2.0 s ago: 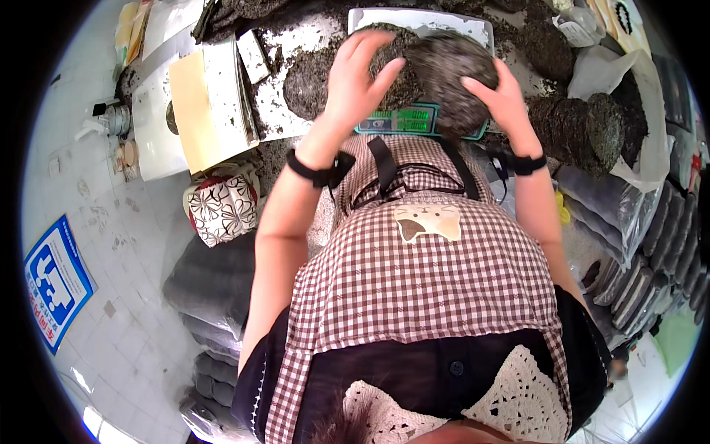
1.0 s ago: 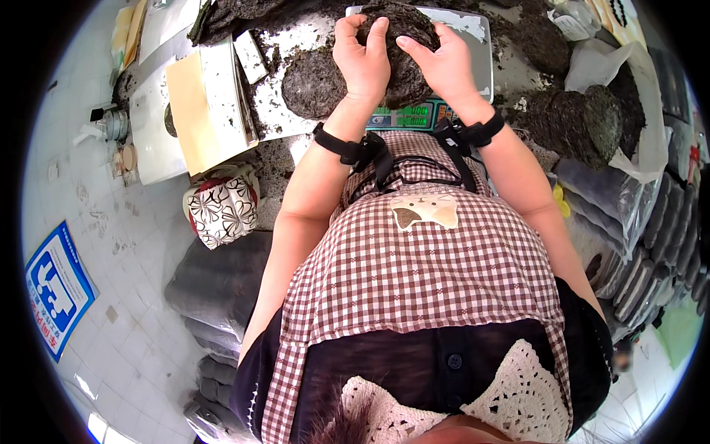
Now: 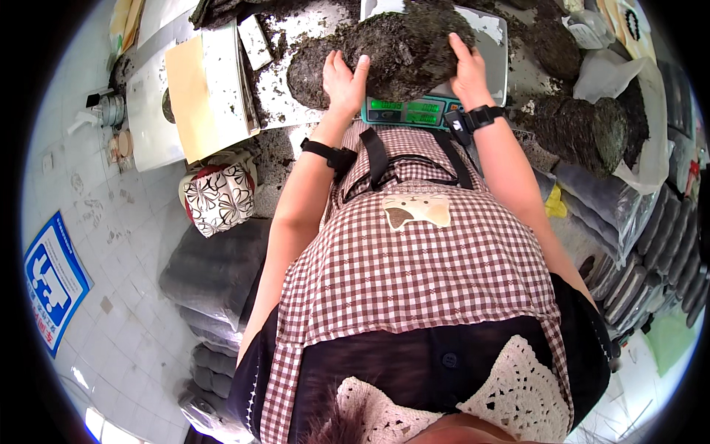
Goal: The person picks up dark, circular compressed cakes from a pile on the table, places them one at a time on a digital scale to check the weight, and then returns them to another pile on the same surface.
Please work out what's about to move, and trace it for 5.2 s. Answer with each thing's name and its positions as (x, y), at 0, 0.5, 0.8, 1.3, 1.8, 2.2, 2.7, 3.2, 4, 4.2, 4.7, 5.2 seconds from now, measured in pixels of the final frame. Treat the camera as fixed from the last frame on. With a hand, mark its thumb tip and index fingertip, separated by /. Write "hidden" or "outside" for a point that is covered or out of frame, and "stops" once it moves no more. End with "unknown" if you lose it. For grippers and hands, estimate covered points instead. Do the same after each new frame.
dark round seaweed cake: (383, 58) outside outside hidden hidden hidden hidden hidden hidden hidden hidden hidden
torn dark seaweed sheet: (435, 42) (450, 41) (480, 55) (499, 78) (491, 76) (516, 101) (460, 48) (406, 27) (478, 61) (446, 47) outside (552, 38)
dark round seaweed cake: (316, 72) (316, 72) (316, 72) (316, 72) (313, 66) (239, 59) (395, 56) (395, 56) (395, 56) (395, 56) outside hidden
left hand: (366, 59)/(335, 52) outside/(242, 14) (262, 11)/(253, 22) (345, 110)/(329, 68) (326, 95)/(318, 69) (239, 73)/(238, 67) (449, 95)/(448, 28) (402, 61)/(411, 23) (344, 52)/(323, 29) (378, 53)/(356, 25) (319, 54)/(302, 46) (341, 100)/(316, 68)
right hand: (452, 37)/(453, 35) (469, 33)/(460, 28) (502, 58)/(490, 48) (519, 83)/(512, 75) (511, 79)/(508, 69) (537, 108)/(534, 97) (470, 50)/(473, 34) outside (504, 60)/(487, 50) (473, 38)/(466, 35) outside (573, 39)/(552, 21)

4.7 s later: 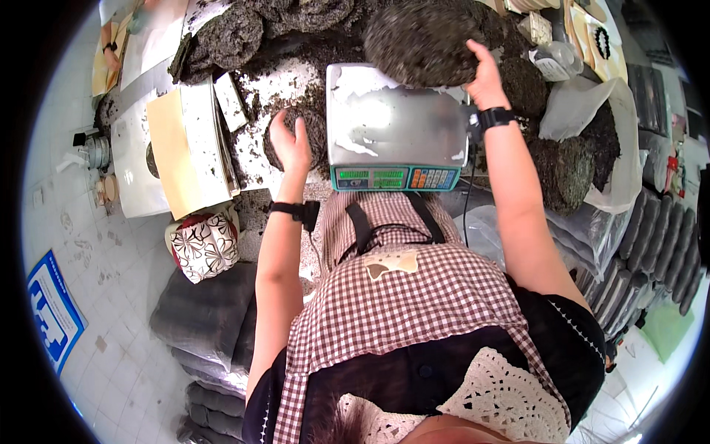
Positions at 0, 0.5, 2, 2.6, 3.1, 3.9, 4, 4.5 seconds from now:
torn dark seaweed sheet: (446, 47) (507, 82) (380, 81) hidden hidden hidden hidden hidden
torn dark seaweed sheet: hidden hidden hidden (469, 70) (465, 73) (493, 99) (482, 106) (402, 97)
left hand: (298, 120)/(282, 111) (318, 160)/(294, 130) (370, 116)/(375, 100) (358, 150)/(351, 117) (359, 151)/(352, 118) (370, 147)/(333, 104) (350, 140)/(308, 104) (375, 104)/(366, 105)
right hand: (469, 41)/(458, 38) (526, 79)/(506, 65) (406, 67)/(387, 63) (479, 67)/(486, 73) (481, 66)/(482, 63) (517, 108)/(507, 96) (511, 109)/(502, 97) (423, 82)/(423, 64)

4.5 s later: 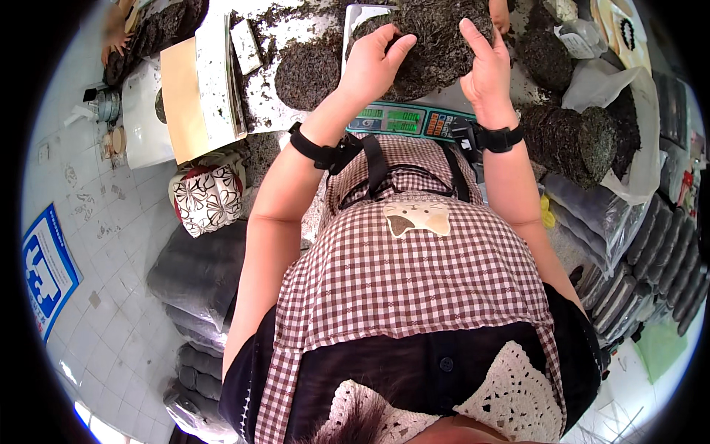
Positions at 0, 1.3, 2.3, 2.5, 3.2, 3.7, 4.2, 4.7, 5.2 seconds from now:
dark round seaweed cake: (390, 58) (390, 58) outside outside hidden hidden hidden hidden hidden
torn dark seaweed sheet: (442, 39) (506, 69) (493, 72) (516, 80) (534, 111) (523, 101) (426, 37) (462, 35) (455, 54)
dark round seaweed cake: (307, 74) (307, 74) (307, 74) (307, 74) (313, 78) (381, 39) (396, 53) stops
left hand: (413, 41)/(401, 43) (389, 49)/(387, 32) (357, 9)/(338, 5) outside (325, 108)/(312, 77) (335, 45)/(329, 37) (410, 27)/(395, 34) (359, 16)/(359, 24) (375, 48)/(340, 36)
right hand: (465, 27)/(465, 12) (533, 73)/(516, 55) (514, 72)/(500, 60) (535, 91)/(526, 77) (556, 115)/(552, 106) (549, 103)/(541, 92) (452, 17)/(452, 8) (484, 19)/(481, 13) (471, 50)/(461, 44)

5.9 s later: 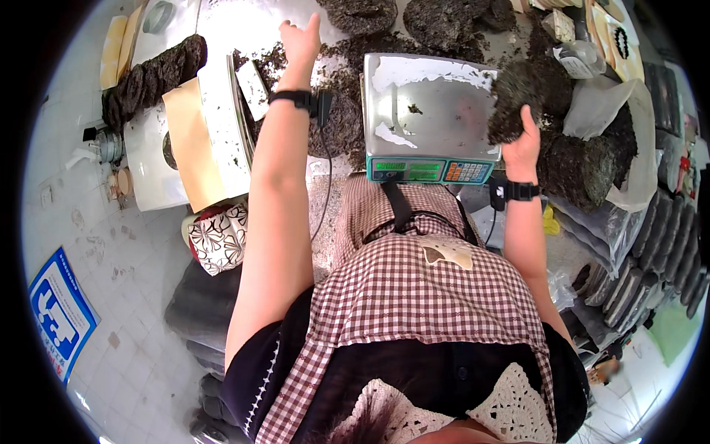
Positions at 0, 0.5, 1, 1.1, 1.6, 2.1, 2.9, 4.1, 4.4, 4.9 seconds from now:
torn dark seaweed sheet: (515, 100) (517, 118) (457, 98) (414, 97) (388, 88) (475, 115) (506, 125) hidden hidden hidden
dark round seaweed cake: (335, 122) (327, 120) (393, 105) (393, 105) (393, 105) (393, 105) (393, 105) hidden hidden hidden
left hand: (319, 16)/(284, 23) (345, 139)/(326, 110) (350, 94)/(336, 87) (333, 89)/(325, 87) (340, 52)/(342, 54) (357, 84)/(323, 76) (331, 65)/(312, 68) (343, 119)/(321, 103) (336, 110)/(314, 108) (402, 103)/(375, 75)
right hand: (528, 106)/(517, 93) (531, 121)/(527, 109) (476, 96)/(469, 80) (440, 89)/(437, 76) (411, 78)/(412, 63) (476, 97)/(468, 88) (519, 107)/(510, 99) (449, 101)/(466, 79) (510, 92)/(509, 91) (413, 108)/(434, 89)

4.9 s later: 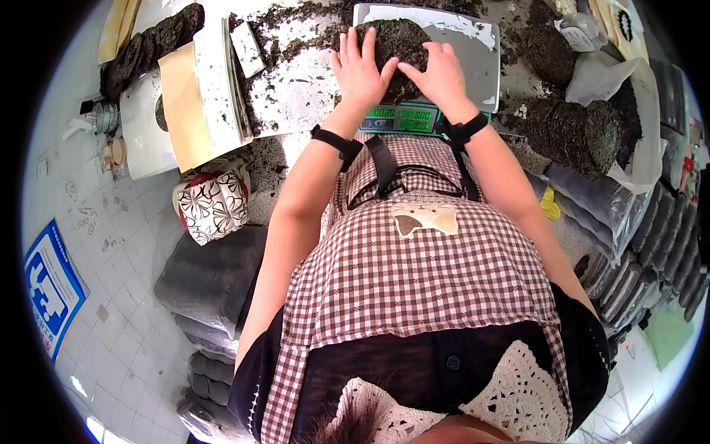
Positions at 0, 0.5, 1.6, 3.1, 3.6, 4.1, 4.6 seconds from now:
dark round seaweed cake: (393, 60) (393, 60) (398, 53) outside stops
small dark seaweed scrap: hidden (477, 56) (449, 50) (589, 196) (581, 131) (593, 140) hidden
dark round seaweed cake: (601, 134) (601, 134) (601, 134) (601, 134) (597, 110) (454, 66) (449, 63)
left hand: (395, 59)/(367, 30) (401, 65)/(388, 34) (388, 46)/(342, 30) (581, 157)/(593, 135) (581, 118)/(598, 107) (426, 106)/(439, 76) (354, 82)/(335, 63)
right hand: (405, 63)/(429, 47) (472, 57)/(473, 53) (452, 55)/(450, 41) (591, 190)/(591, 191) (579, 131)/(582, 129) (589, 144)/(595, 133) (446, 89)/(455, 44)

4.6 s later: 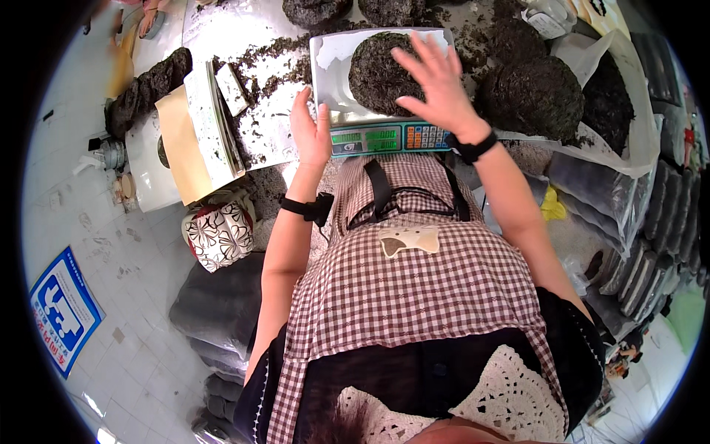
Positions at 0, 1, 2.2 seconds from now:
left hand: (324, 105)/(307, 91) (397, 88)/(386, 53) outside
right hand: (402, 96)/(401, 53) (457, 78)/(459, 75) (563, 178)/(559, 175)

